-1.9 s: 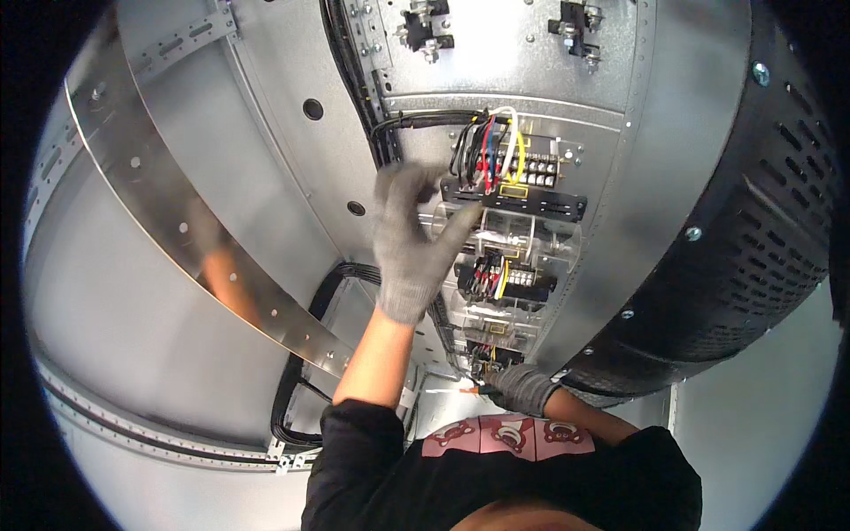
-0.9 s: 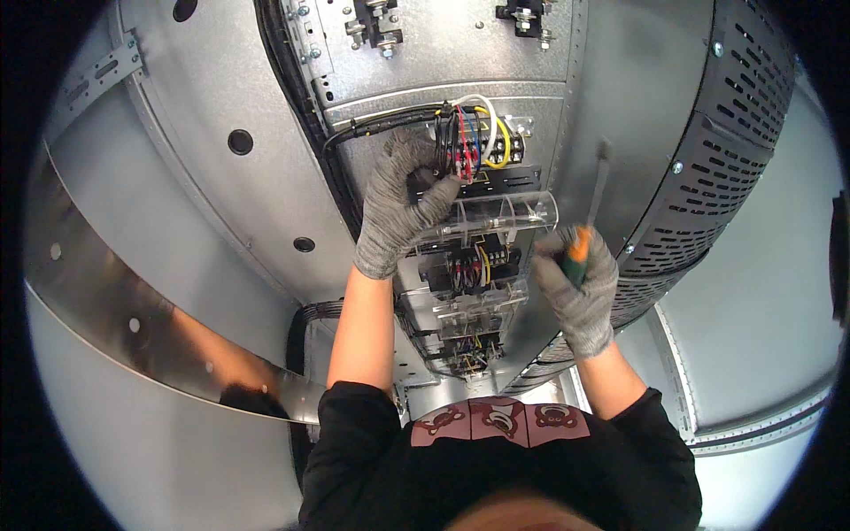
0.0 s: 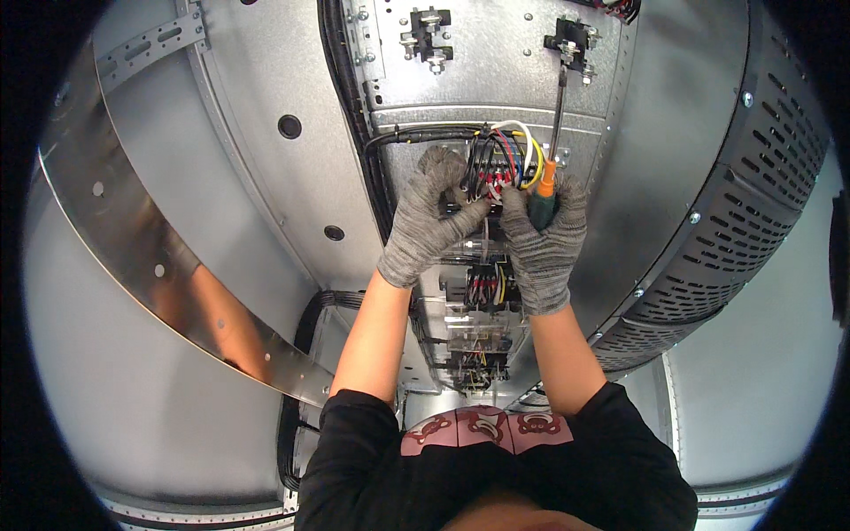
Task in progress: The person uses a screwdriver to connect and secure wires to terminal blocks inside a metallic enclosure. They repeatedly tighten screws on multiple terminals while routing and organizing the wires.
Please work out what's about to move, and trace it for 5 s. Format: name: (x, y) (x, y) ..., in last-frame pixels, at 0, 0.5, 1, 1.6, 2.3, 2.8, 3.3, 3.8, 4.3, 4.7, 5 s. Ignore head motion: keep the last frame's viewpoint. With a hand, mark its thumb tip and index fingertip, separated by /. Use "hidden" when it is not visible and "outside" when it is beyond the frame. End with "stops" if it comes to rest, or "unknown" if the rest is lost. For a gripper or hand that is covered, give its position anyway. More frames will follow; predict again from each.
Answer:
green and orange screwdriver: (550, 170) (554, 166) (534, 162) (528, 163) (522, 170) (561, 174) (590, 178) (584, 184) (557, 179) (624, 285) (755, 393)
left hand: (484, 211)/(468, 178) (481, 204)/(472, 182) (464, 207)/(447, 178) (466, 205)/(436, 157) (462, 207)/(427, 164) (480, 207)/(446, 165) (483, 199)/(471, 182) (464, 181)/(449, 163) outside (602, 17)/outside (600, 23)/outside
right hand: (504, 193)/(534, 187) (508, 193)/(532, 185) (500, 194)/(521, 185) (498, 194)/(523, 188) (498, 197)/(520, 189) (507, 196)/(527, 191) (523, 188)/(539, 187) (526, 192)/(534, 193) (510, 191)/(517, 190) (555, 284)/(561, 271) (708, 387)/(707, 341)

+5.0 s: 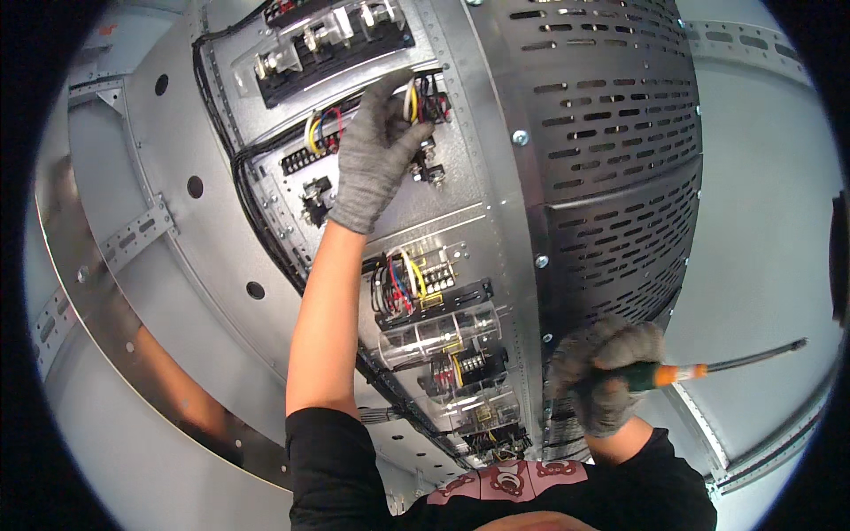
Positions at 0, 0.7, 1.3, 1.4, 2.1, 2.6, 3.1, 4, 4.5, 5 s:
green and orange screwdriver: (688, 372) (585, 323) (461, 186) (462, 186) (466, 192) (465, 193) (462, 197) (448, 191) (457, 193) (463, 187)
left hand: (431, 130)/(405, 75) (422, 130)/(399, 85) (428, 131)/(413, 83) (433, 135)/(417, 86) (429, 139)/(414, 93) (431, 139)/(411, 92) (429, 140)/(412, 92) (425, 125)/(400, 89) (421, 136)/(395, 97) (421, 141)/(396, 94)
right hand: (609, 395)/(604, 352) (546, 373)/(531, 329) (472, 221)/(470, 190) (477, 223)/(471, 190) (487, 229)/(476, 198) (486, 234)/(475, 199) (482, 240)/(475, 204) (455, 234)/(457, 199) (473, 231)/(463, 204) (497, 228)/(472, 195)

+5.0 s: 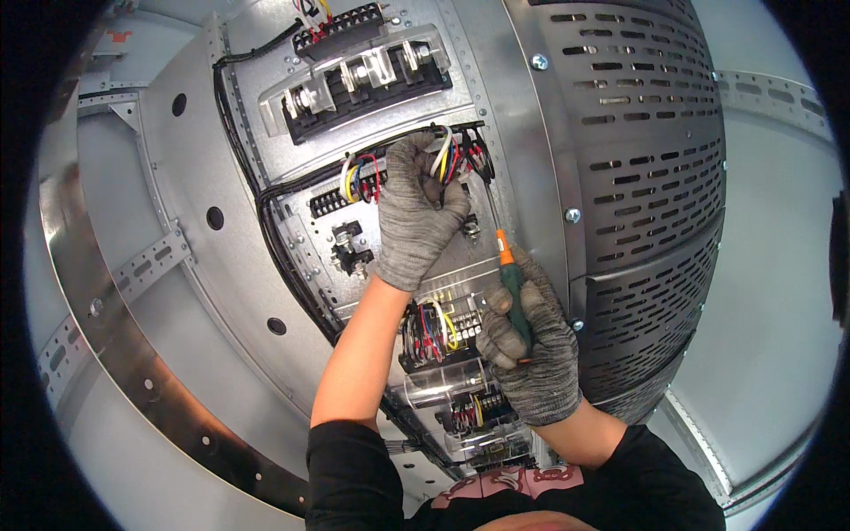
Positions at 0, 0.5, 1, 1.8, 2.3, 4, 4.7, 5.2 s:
green and orange screwdriver: (503, 244) (506, 245) (504, 243) (490, 261) (494, 254) (495, 288) (669, 281) (644, 280)
left hand: (457, 189)/(434, 139) (461, 185)/(434, 136) (459, 184)/(427, 144) (458, 185)/(441, 147) (456, 186)/(434, 149) (451, 181)/(424, 149) (465, 173)/(432, 130) (474, 174)/(449, 124)
right hand: (537, 288)/(511, 251) (541, 290)/(512, 249) (535, 286)/(509, 247) (519, 309)/(499, 264) (523, 299)/(502, 257) (536, 333)/(511, 283) (641, 360)/(677, 279) (618, 354)/(647, 275)

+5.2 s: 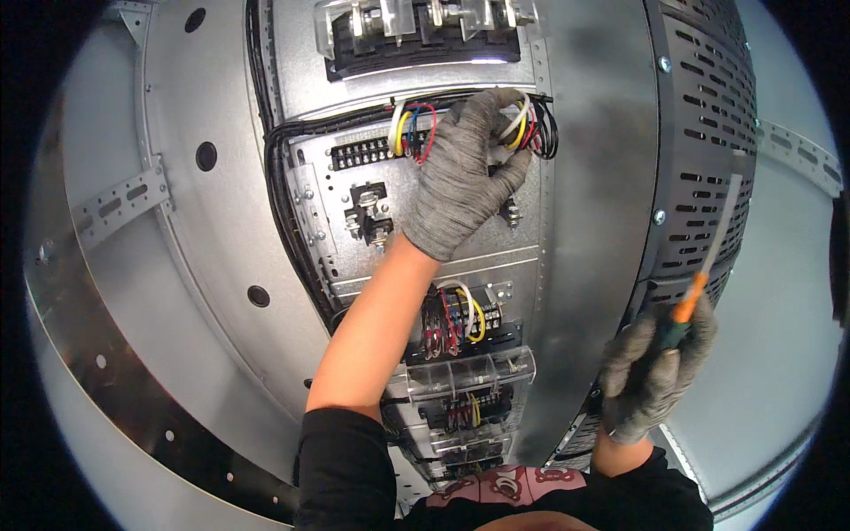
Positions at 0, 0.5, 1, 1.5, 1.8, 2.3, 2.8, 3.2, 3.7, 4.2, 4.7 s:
green and orange screwdriver: (695, 291) (551, 234) (560, 232) (550, 252) (536, 252) (536, 242) (544, 242) (536, 243) (546, 245) (546, 236) (628, 299)
left hand: (525, 157)/(513, 98) (522, 156)/(515, 108) (523, 157)/(518, 112) (529, 155)/(518, 111) (522, 157)/(509, 113) (506, 163)/(480, 115) (503, 161)/(475, 114) (500, 161)/(478, 110) (491, 154)/(464, 105) (494, 156)/(464, 108) (500, 161)/(475, 129)
right hand: (668, 359)/(692, 286) (568, 283)/(556, 245) (595, 279)/(570, 238) (573, 296)/(559, 255) (559, 296)/(548, 258) (552, 292)/(535, 255) (569, 290)/(545, 253) (552, 294)/(535, 255) (564, 293)/(543, 254) (566, 284)/(545, 244) (634, 373)/(627, 306)

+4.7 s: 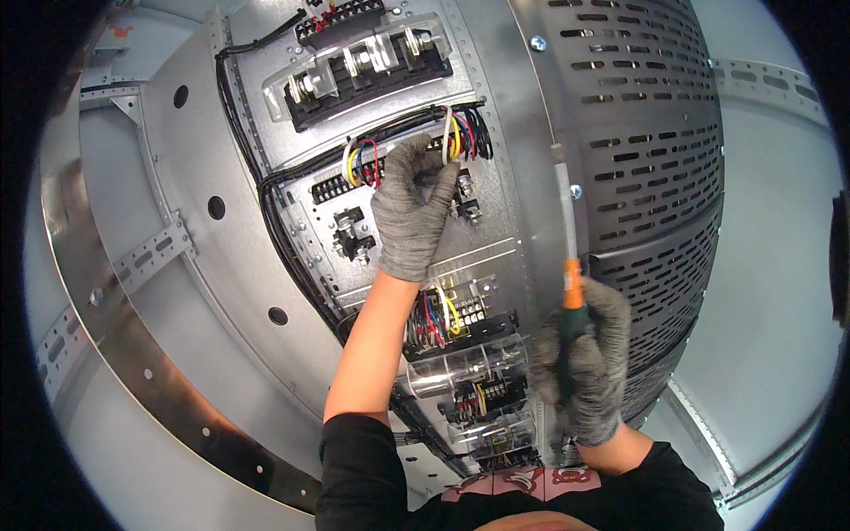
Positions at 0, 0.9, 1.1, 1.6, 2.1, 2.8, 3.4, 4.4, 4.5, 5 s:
green and orange screwdriver: (572, 276) (671, 266) (682, 261) (672, 265) (669, 268) (672, 270) (678, 274) (685, 275) (673, 270) (672, 269)
left hand: (455, 167)/(426, 144) (432, 165)/(417, 151) (284, 62)/(269, 57) (320, 10)/(295, 5) (310, 13)/(300, 14) (283, 8)/outside (339, 11)/(317, 3) (341, 4)/(323, 9) outside (388, 192)/(363, 131)
right hand: (583, 349)/(579, 282) (678, 323)/(667, 263) (680, 324)/(677, 261) (669, 329)/(670, 263) (672, 332)/(667, 266) (668, 329)/(668, 270) (669, 336)/(673, 272) (667, 337)/(684, 273) (667, 334)/(673, 269) (666, 330)/(670, 269)

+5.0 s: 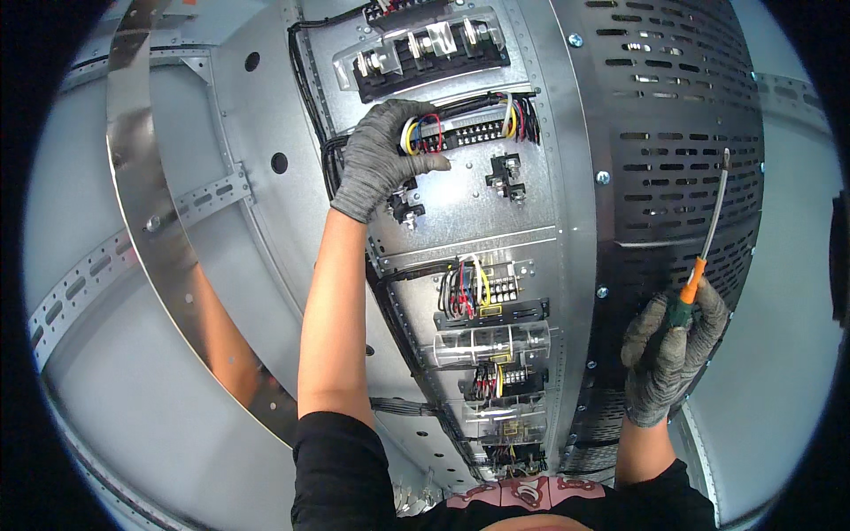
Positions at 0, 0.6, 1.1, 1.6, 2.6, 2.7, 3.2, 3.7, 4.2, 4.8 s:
green and orange screwdriver: (696, 273) (689, 264) (691, 274) (718, 289) (696, 273) (697, 288) (623, 372) (644, 354) (570, 332) (475, 284)
left hand: (444, 166)/(427, 108) (487, 170)/(464, 84) (535, 157)/(517, 101) (554, 131)/(520, 104) (485, 125)/(459, 91) (380, 118)/(370, 106) (418, 217)/(393, 179) (483, 337)/(480, 244) (478, 333)/(473, 255) (474, 322)/(466, 262)
right hand: (680, 331)/(696, 275) (674, 325)/(691, 267) (677, 333)/(694, 273) (690, 340)/(720, 289) (691, 323)/(701, 275) (690, 343)/(701, 288) (615, 423)/(631, 369) (630, 399)/(653, 358) (522, 364)/(542, 330) (469, 323)/(486, 251)

